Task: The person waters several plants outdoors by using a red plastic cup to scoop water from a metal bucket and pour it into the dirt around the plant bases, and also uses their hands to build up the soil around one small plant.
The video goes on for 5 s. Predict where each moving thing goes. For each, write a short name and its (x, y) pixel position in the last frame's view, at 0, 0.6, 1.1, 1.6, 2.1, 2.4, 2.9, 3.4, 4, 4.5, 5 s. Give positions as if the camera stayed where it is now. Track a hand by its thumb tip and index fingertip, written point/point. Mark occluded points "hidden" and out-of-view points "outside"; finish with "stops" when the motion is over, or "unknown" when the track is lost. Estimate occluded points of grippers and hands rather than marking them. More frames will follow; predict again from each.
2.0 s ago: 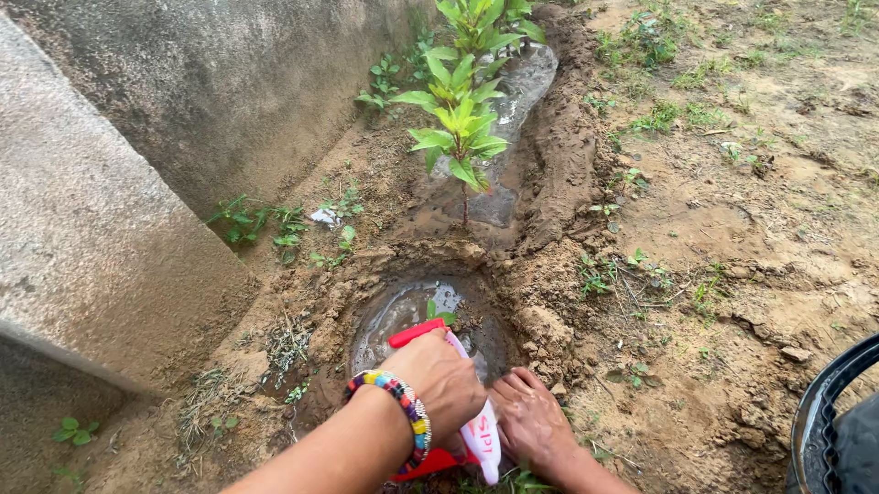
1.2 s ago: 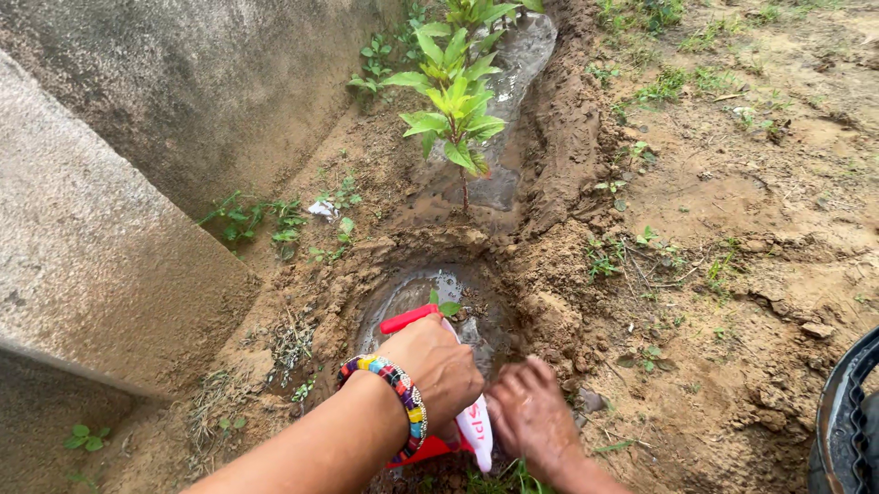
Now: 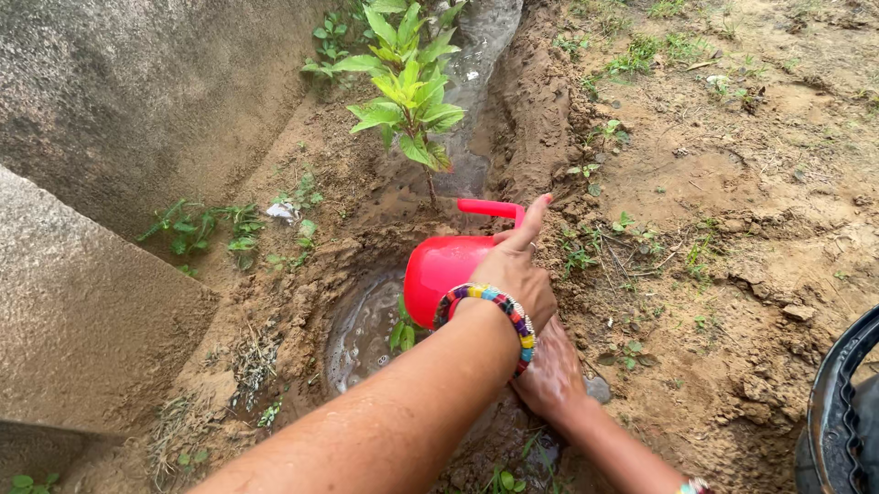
red plastic cup with white rim: (460, 274) (384, 329) (256, 430) outside outside outside outside outside (230, 477) (233, 475) (222, 479)
left hand: (524, 313)/(496, 302) (436, 341)/(412, 337) (281, 469)/(245, 435) outside outside outside outside (266, 487)/outside (238, 439)/(182, 457) (239, 434)/(177, 455) (227, 443)/(161, 453)
right hand: (501, 351)/(504, 307) (458, 349)/(455, 336) (446, 381)/(450, 352) (493, 375)/(504, 371) (520, 388)/(502, 372) (491, 390)/(482, 370) (446, 409)/(450, 401) (352, 436)/(363, 399) (350, 326)/(349, 306) (341, 400)/(346, 388) (393, 423)/(404, 413)

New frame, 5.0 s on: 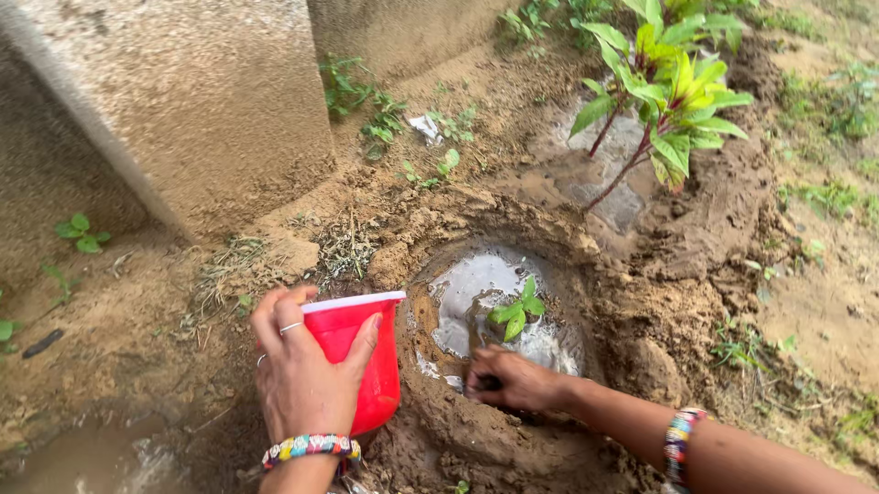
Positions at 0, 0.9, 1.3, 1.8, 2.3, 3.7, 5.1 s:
red plastic cup with white rim: (350, 357) (350, 353) (343, 357) (348, 357) (351, 359) (348, 361) (326, 392)
left hand: (372, 322)/(304, 294) (377, 321)/(294, 282) (373, 319)/(290, 278) (379, 323)/(299, 284) (381, 320)/(300, 278) (378, 327)/(301, 287) (360, 390)/(285, 382)
right hand: (471, 398)/(481, 394) (541, 313)/(540, 275) (527, 385)/(528, 358) (440, 357)/(435, 356) (412, 328)/(417, 306) (530, 334)/(531, 306) (409, 348)/(357, 310)

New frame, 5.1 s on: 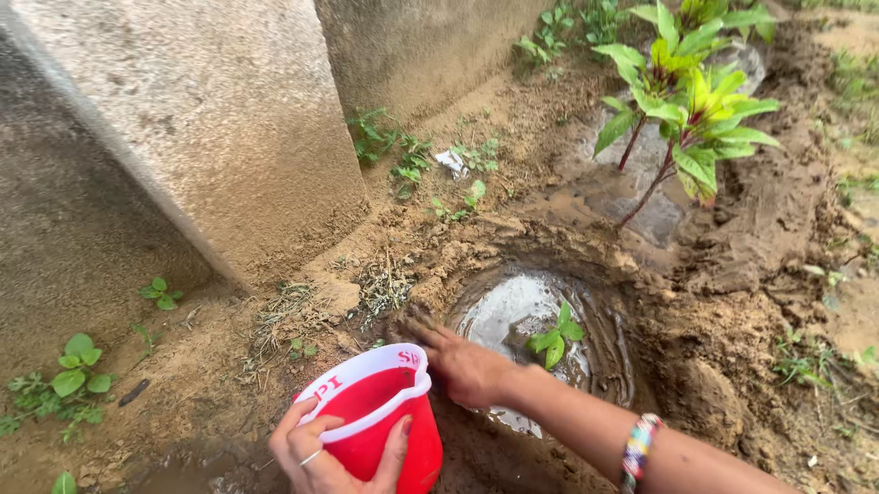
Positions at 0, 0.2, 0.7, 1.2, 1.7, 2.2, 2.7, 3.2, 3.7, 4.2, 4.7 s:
red plastic cup with white rim: (374, 423) (373, 421) (313, 327) (303, 285) stops
left hand: (402, 422)/(333, 417) (399, 448)/(323, 429) (324, 383)/(304, 363) (411, 383)/(378, 332) (414, 324)/(396, 295) (417, 319)/(391, 294) (414, 317)/(395, 292) (425, 324)/(396, 293) stops
right hand: (449, 376)/(398, 342) (463, 421)/(419, 379) (478, 476)/(459, 421) (475, 440)/(462, 399) (427, 322)/(434, 287) (450, 383)/(446, 342) (465, 302)/(467, 292) (465, 401)/(465, 377) (465, 360)/(469, 336) (555, 418)/(549, 407) (558, 280)/(532, 272)

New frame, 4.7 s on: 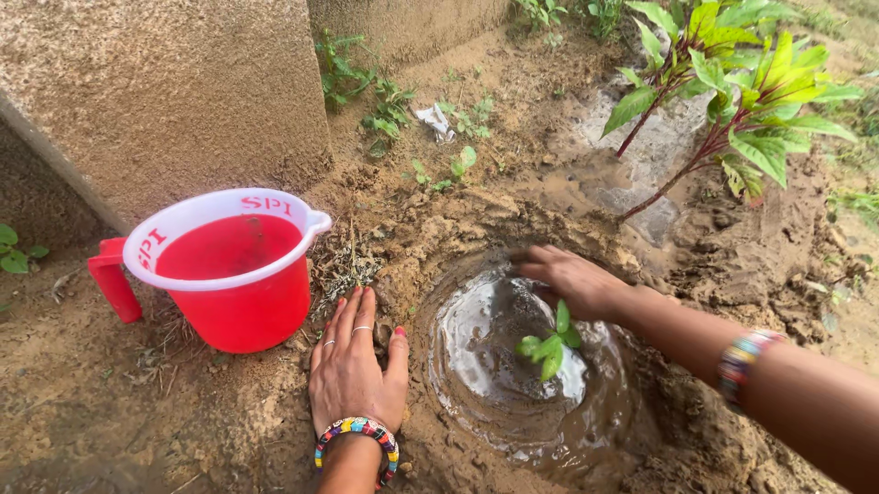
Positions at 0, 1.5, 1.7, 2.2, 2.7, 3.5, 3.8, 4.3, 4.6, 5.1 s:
left hand: (400, 330)/(363, 289) (392, 329)/(356, 284) (393, 331)/(356, 286) (383, 321)/(334, 280) (383, 327)/(360, 295) (376, 324)/(358, 290) (367, 325)/(333, 280) (328, 318)/(318, 287) (345, 320)/(340, 287) (341, 319)/(335, 288)
right hand: (548, 283)/(518, 272) (423, 257)/(423, 267) (410, 257)/(401, 250) (388, 296)/(365, 273) (440, 307)/(417, 255) (413, 268)/(402, 236) (438, 369)/(392, 309) (368, 316)/(358, 273) (401, 451)/(367, 409) (360, 318)/(353, 285)

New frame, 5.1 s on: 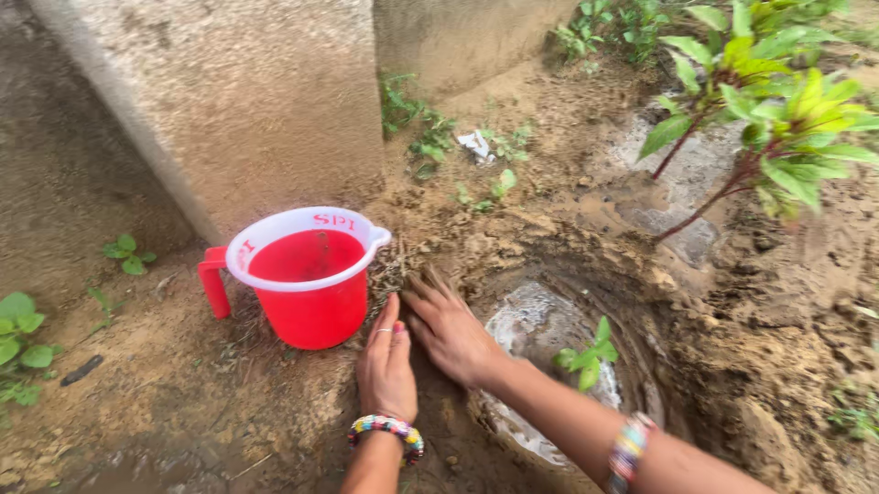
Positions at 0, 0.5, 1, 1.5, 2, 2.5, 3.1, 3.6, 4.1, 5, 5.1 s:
left hand: (399, 321)/(391, 293) (436, 332)/(419, 296) (439, 329)/(421, 294) (448, 362)/(420, 313) (411, 377)/(396, 337) (429, 377)/(413, 336) (414, 375)/(403, 338) (458, 395)/(445, 345) (412, 389)/(395, 350) (429, 390)/(400, 348) (429, 391)/(399, 347)
right hand: (413, 321)/(407, 291) (496, 289)/(494, 280) (466, 364)/(472, 343) (566, 473)/(552, 464) (519, 359)/(509, 383) outside/(464, 485) (447, 360)/(441, 347) (507, 464)/(509, 459) (450, 434)/(442, 411) (471, 359)/(446, 306) (465, 390)/(431, 350)

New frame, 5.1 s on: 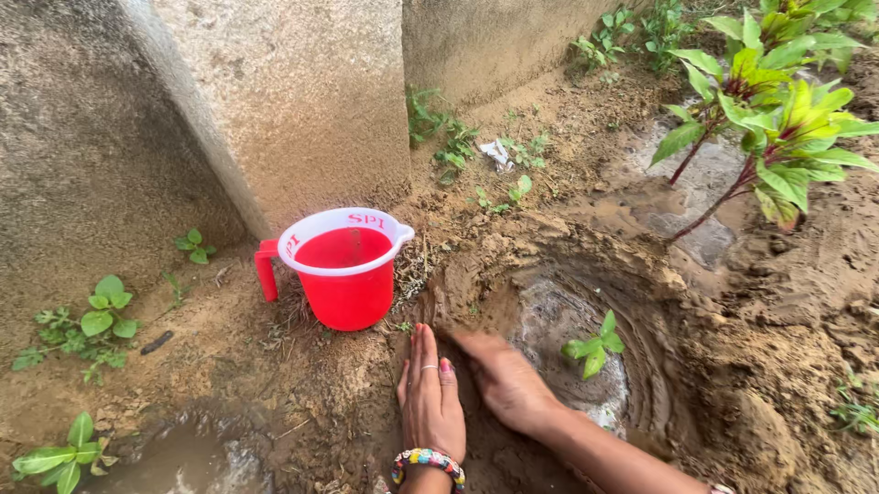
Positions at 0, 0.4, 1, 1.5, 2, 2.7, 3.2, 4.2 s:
left hand: (446, 362)/(422, 326) (442, 363)/(419, 328) (464, 351)/(428, 317) (476, 307)/(439, 252) (470, 288)/(454, 250) (469, 322)/(433, 281) (467, 321)/(435, 282) (459, 347)/(430, 316)
right hand: (476, 363)/(448, 328) (452, 337)/(449, 327) (493, 300)/(489, 288) (533, 290)/(549, 266) (490, 369)/(501, 356) (612, 315)/(582, 296) (611, 374)/(613, 348) (507, 251)/(503, 258)

